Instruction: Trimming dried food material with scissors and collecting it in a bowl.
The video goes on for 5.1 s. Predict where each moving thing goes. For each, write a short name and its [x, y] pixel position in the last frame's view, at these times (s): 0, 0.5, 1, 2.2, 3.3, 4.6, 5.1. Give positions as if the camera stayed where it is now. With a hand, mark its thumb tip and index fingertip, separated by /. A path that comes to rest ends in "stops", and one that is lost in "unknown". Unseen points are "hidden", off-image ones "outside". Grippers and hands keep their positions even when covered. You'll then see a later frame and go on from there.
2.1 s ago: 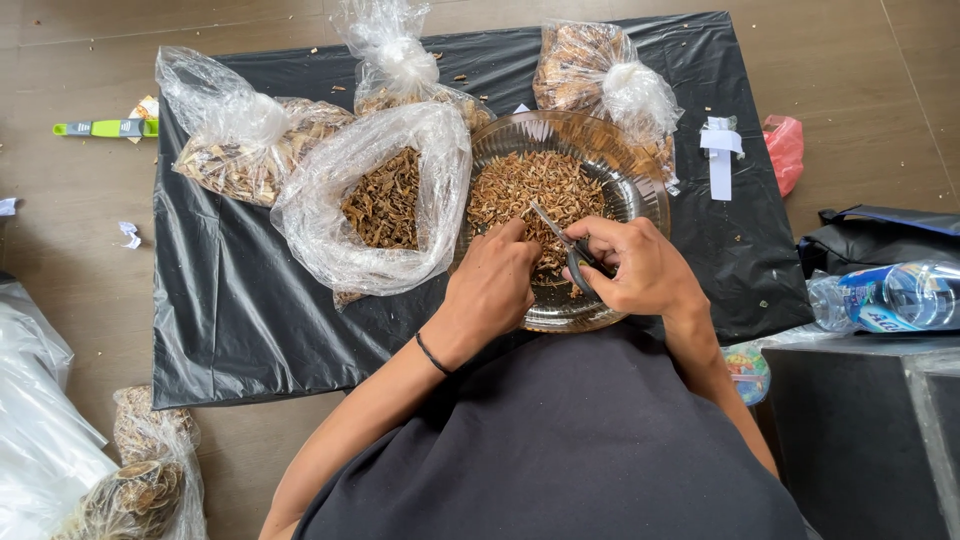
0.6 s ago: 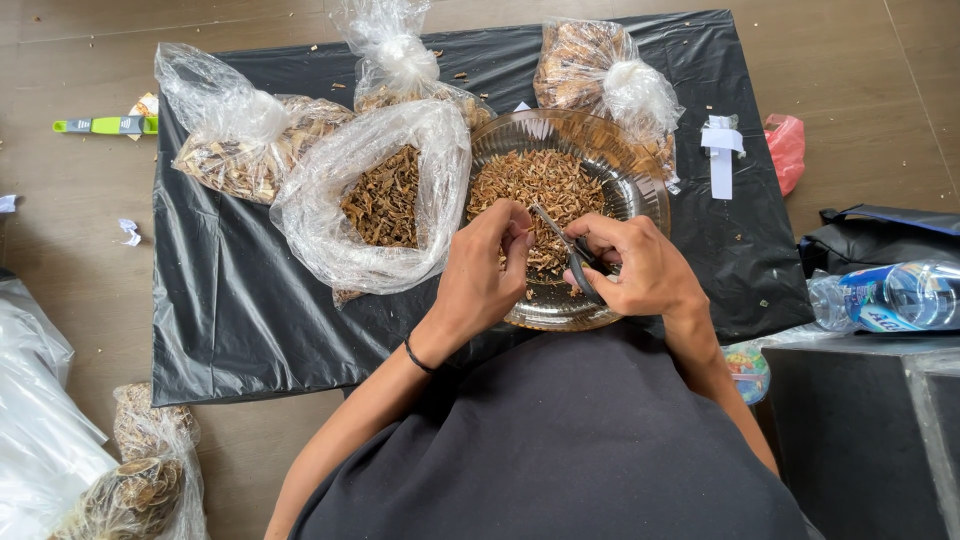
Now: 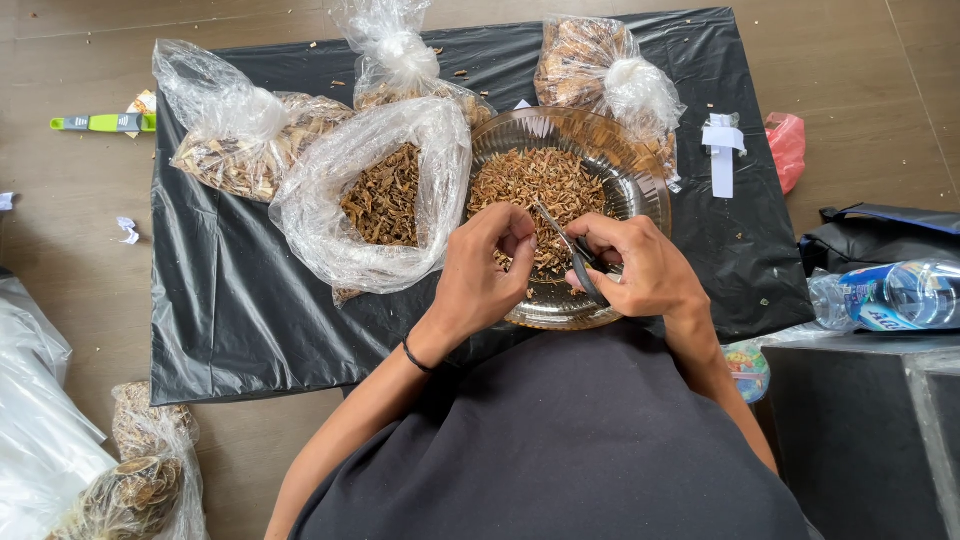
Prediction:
black-handled scissors: [573, 251] [575, 254] [570, 261] [571, 258] [570, 262] [576, 260] [609, 235]
left hand: [527, 238]/[532, 240] [526, 237]/[531, 236] [531, 232]/[526, 228] [533, 236]/[537, 240] [532, 242]/[537, 254] [527, 260]/[537, 246] [334, 218]/[337, 200]
right hand: [569, 274]/[562, 246] [567, 279]/[565, 253] [565, 286]/[561, 260] [566, 284]/[567, 262] [565, 289]/[566, 269] [562, 279]/[558, 244] [579, 255]/[589, 215]

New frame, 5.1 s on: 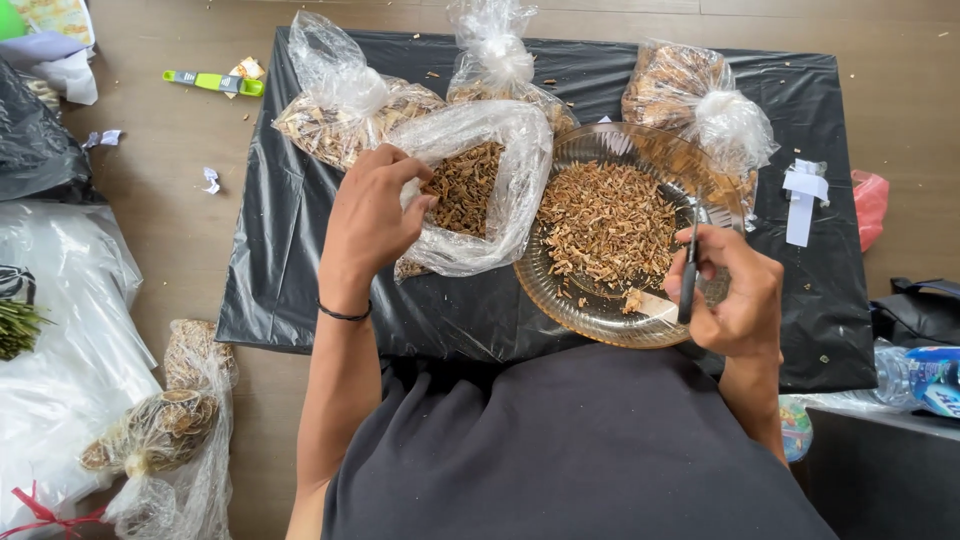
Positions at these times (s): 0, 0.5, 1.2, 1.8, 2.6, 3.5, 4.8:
black-handled scissors: [691, 264] [681, 263] [678, 264] [677, 264] [673, 265] [642, 266] [635, 267]
left hand: [426, 200]/[432, 183] [432, 208]/[432, 184] [446, 206]/[455, 178] [447, 176]/[461, 168] [583, 244]/[585, 242] [608, 240]/[608, 248] [604, 240]/[604, 253]
right hand: [657, 278]/[674, 241] [655, 278]/[669, 243] [656, 282]/[667, 244] [655, 284]/[669, 245] [649, 291]/[660, 249] [628, 296]/[636, 256] [640, 300]/[630, 263]

